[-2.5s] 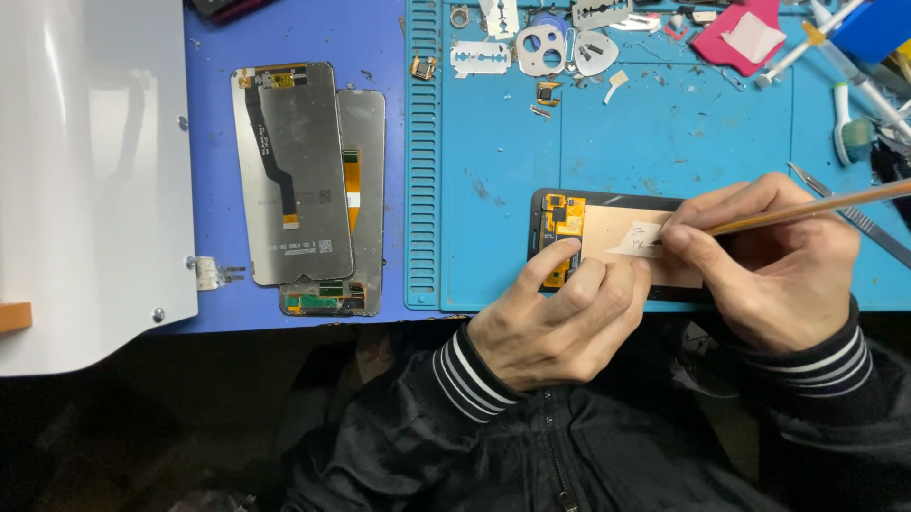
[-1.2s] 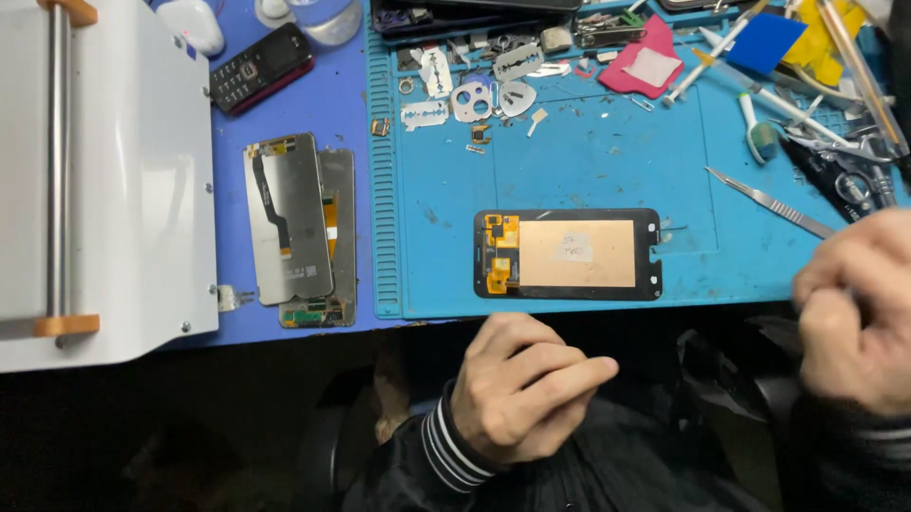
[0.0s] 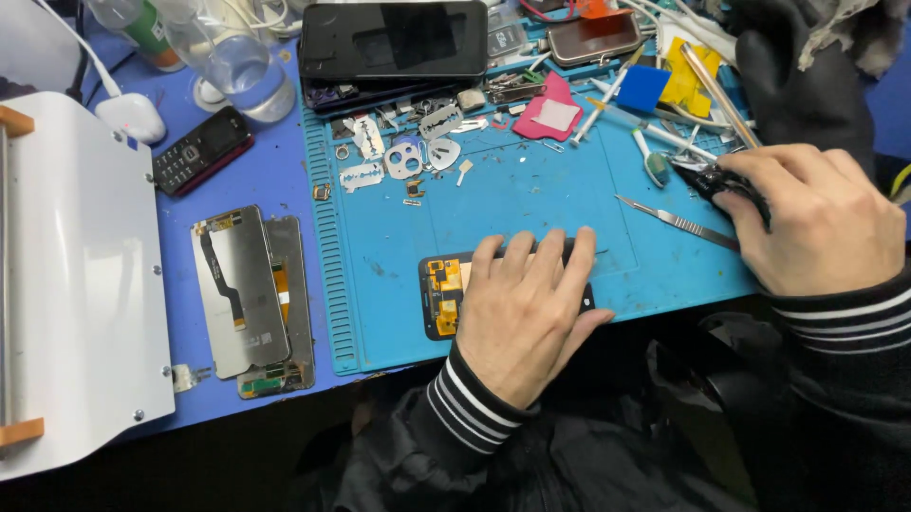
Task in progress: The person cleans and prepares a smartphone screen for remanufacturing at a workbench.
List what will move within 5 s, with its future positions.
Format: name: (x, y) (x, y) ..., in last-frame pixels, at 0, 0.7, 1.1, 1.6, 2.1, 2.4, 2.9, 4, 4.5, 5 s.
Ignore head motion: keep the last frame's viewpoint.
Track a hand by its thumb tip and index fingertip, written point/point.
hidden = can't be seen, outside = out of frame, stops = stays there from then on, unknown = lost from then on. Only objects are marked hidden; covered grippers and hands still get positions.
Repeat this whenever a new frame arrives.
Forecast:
black phone screen with copper backing and orange flex circuit: (507, 292) (496, 289) (486, 307) (498, 335) (456, 341) (464, 343) (456, 337) (440, 322) stops
black curved-tip tweezers: (733, 186) (753, 160) (787, 202) (709, 241) (681, 229) (631, 254) (551, 320) (558, 315) stops
left hand: (603, 314)/(589, 232) (588, 315)/(575, 238) (598, 308)/(604, 240) (607, 414)/(610, 401) (462, 377)/(477, 349) (473, 369)/(483, 346) (478, 337)/(476, 306) (459, 325)/(462, 310) stops
right hand: (732, 191)/(736, 166) (730, 171)/(756, 152) (764, 205)/(792, 186) (666, 244)/(699, 218) (638, 229)/(649, 228) (597, 249)/(620, 234) (536, 312)/(533, 298) (545, 310)/(544, 292) stops

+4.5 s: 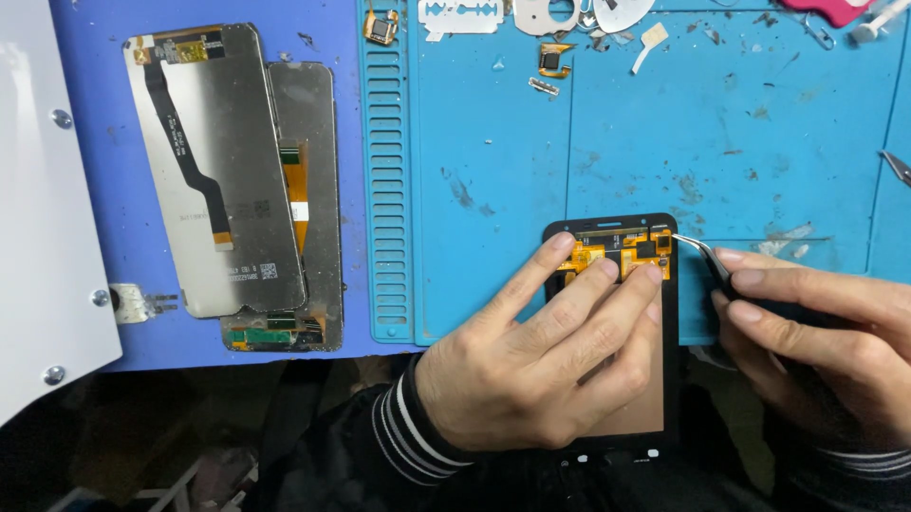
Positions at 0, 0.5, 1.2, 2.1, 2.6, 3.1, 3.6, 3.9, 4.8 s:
black phone screen with copper backing and orange flex circuit: (612, 338) (611, 341) (611, 342) (611, 346) (612, 346) (610, 346) (611, 348) (611, 350) (618, 291)
black curved-tip tweezers: (772, 338) (769, 337) (772, 338) (769, 341) (769, 342) (768, 340) (766, 342) (769, 344) (854, 238)
left hand: (631, 340)/(638, 310) (627, 340)/(637, 311) (629, 345)/(635, 318) (627, 348)/(637, 320) (626, 347)/(637, 319) (629, 347)/(635, 319) (627, 349)/(635, 319) (627, 351)/(638, 323) (622, 291)/(661, 283)
right hand: (718, 302)/(756, 298) (717, 311)/(753, 302) (726, 304)/(752, 292) (717, 311)/(754, 302) (718, 307)/(757, 299) (716, 310)/(752, 301) (717, 313)/(748, 302) (714, 310)/(753, 303) (780, 233)/(859, 214)

